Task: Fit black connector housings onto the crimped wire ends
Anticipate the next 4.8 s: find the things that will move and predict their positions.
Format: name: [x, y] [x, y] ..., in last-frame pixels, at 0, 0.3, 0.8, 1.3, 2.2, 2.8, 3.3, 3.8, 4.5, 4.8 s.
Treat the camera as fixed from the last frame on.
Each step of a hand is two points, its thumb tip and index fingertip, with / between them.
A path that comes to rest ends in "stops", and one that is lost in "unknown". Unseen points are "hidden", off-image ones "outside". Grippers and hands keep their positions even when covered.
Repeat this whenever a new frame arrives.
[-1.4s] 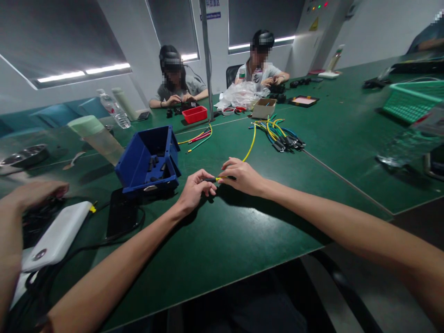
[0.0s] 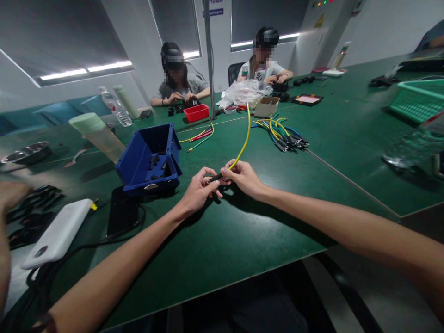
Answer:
yellow-green wire with ring terminal: [246, 143] [241, 149] [241, 151] [242, 147] [241, 149] [239, 150] [237, 154] [230, 151] [227, 146] [228, 145]
black connector sleeve: [216, 177] [217, 178] [217, 176] [218, 177] [219, 179] [219, 180] [221, 180] [224, 180] [224, 179] [227, 176]
left hand: [222, 182]/[216, 178] [223, 183]/[217, 179] [221, 183]/[219, 177] [221, 183]/[220, 179] [221, 186]/[221, 180] [220, 187]/[222, 181] [221, 187]/[221, 181] [225, 191]/[224, 185] [224, 189]/[225, 180] [220, 185]/[226, 181]
right hand: [220, 171]/[224, 173] [220, 170]/[224, 173] [221, 168]/[225, 171] [220, 169]/[225, 170] [221, 170]/[226, 171] [221, 170]/[225, 170] [221, 170]/[227, 165] [221, 170]/[222, 163] [223, 177]/[220, 150] [227, 170]/[221, 157]

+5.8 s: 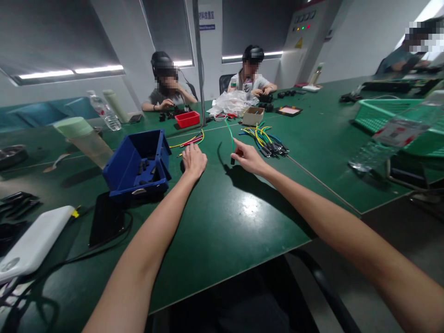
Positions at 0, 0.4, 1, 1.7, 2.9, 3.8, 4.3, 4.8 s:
yellow-green wire with ring terminal: [231, 135] [233, 140] [246, 136] [259, 134] [261, 135] hidden hidden hidden
black connector sleeve: [232, 160] [237, 157] [257, 149] [277, 148] [276, 148] hidden hidden hidden
yellow-green wire with ring terminal: [202, 140] [200, 145] [197, 146] [199, 146] [200, 146] [196, 145] [194, 145] [201, 139]
left hand: [201, 155]/[198, 149] [198, 155]/[199, 153] [203, 157]/[205, 155] [204, 157]/[205, 156] [203, 157]/[204, 154] [204, 156]/[208, 154] [202, 154]/[205, 153] [208, 152]/[209, 152]
right hand: [231, 156]/[227, 141] [236, 153]/[231, 140] [255, 144]/[250, 139] [279, 136]/[277, 131] [278, 142]/[280, 139] [232, 166]/[232, 167] [216, 159]/[215, 160] unknown

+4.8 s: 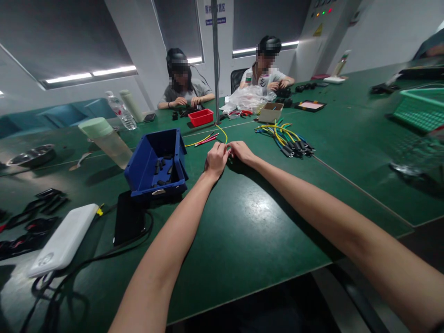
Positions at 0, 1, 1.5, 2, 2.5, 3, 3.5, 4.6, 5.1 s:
yellow-green wire with ring terminal: [226, 139] [239, 130] [237, 134] [236, 134] [236, 135] [233, 134] stops
black connector sleeve: hidden hidden hidden hidden hidden hidden hidden [220, 159] [220, 171]
left hand: [226, 151]/[227, 151] [234, 141]/[236, 138] [164, 140]/[163, 137] [173, 164]/[169, 161] [173, 153]/[166, 153] [168, 138]/[159, 134] [184, 117]/[179, 120] [224, 162]/[220, 162] [221, 175]/[221, 172]

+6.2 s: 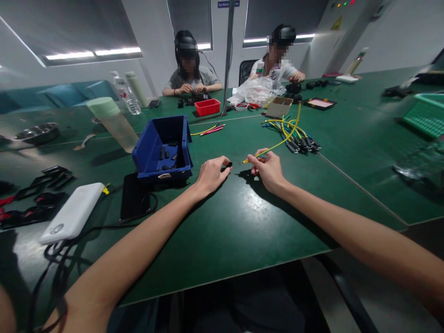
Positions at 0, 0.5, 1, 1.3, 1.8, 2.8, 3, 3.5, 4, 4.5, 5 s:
yellow-green wire with ring terminal: [284, 141] [291, 137] [292, 135] [285, 141] [289, 139] [287, 143] [288, 144] [287, 142] stops
black connector sleeve: [228, 165] [234, 167] [232, 166] [231, 165] [232, 164] [234, 167] stops
left hand: [230, 168]/[230, 165] [237, 171]/[236, 169] [236, 168]/[236, 166] [235, 168]/[236, 165] [234, 168]/[236, 165] [235, 169]/[239, 167] stops
right hand: [248, 156]/[257, 156] [259, 146]/[266, 148] [255, 149]/[262, 152] [253, 152]/[259, 155] [253, 153]/[259, 156] [252, 158]/[258, 159] stops

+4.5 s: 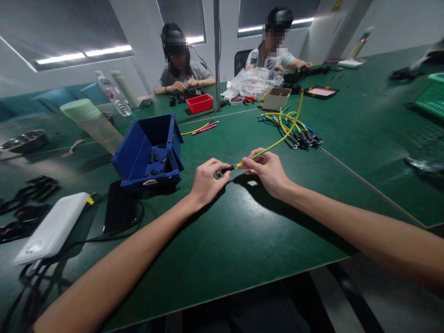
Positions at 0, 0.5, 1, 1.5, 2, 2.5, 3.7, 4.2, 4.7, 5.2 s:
yellow-green wire with ring terminal: [285, 137] [285, 137] [284, 138] [283, 138] [280, 136] [282, 138] [280, 141] [274, 139] stops
right hand: [242, 160]/[250, 158] [242, 161]/[250, 160] [240, 162]/[248, 161] [240, 162]/[247, 162] [241, 160]/[246, 160] [239, 162]/[244, 165] [236, 168]/[238, 170] [237, 163]/[240, 164] stops

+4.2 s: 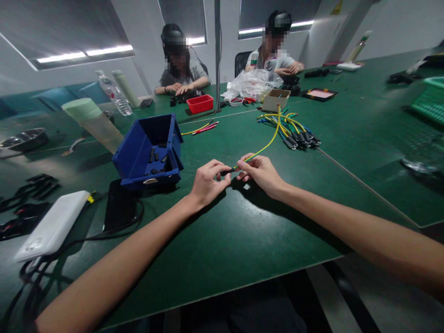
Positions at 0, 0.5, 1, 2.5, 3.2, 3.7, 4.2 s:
black connector sleeve: [227, 171] [227, 171] [228, 171] [235, 167] stops
left hand: [229, 175]/[232, 172] [230, 175]/[233, 172] [230, 176]/[232, 172] [234, 173]/[237, 164] stops

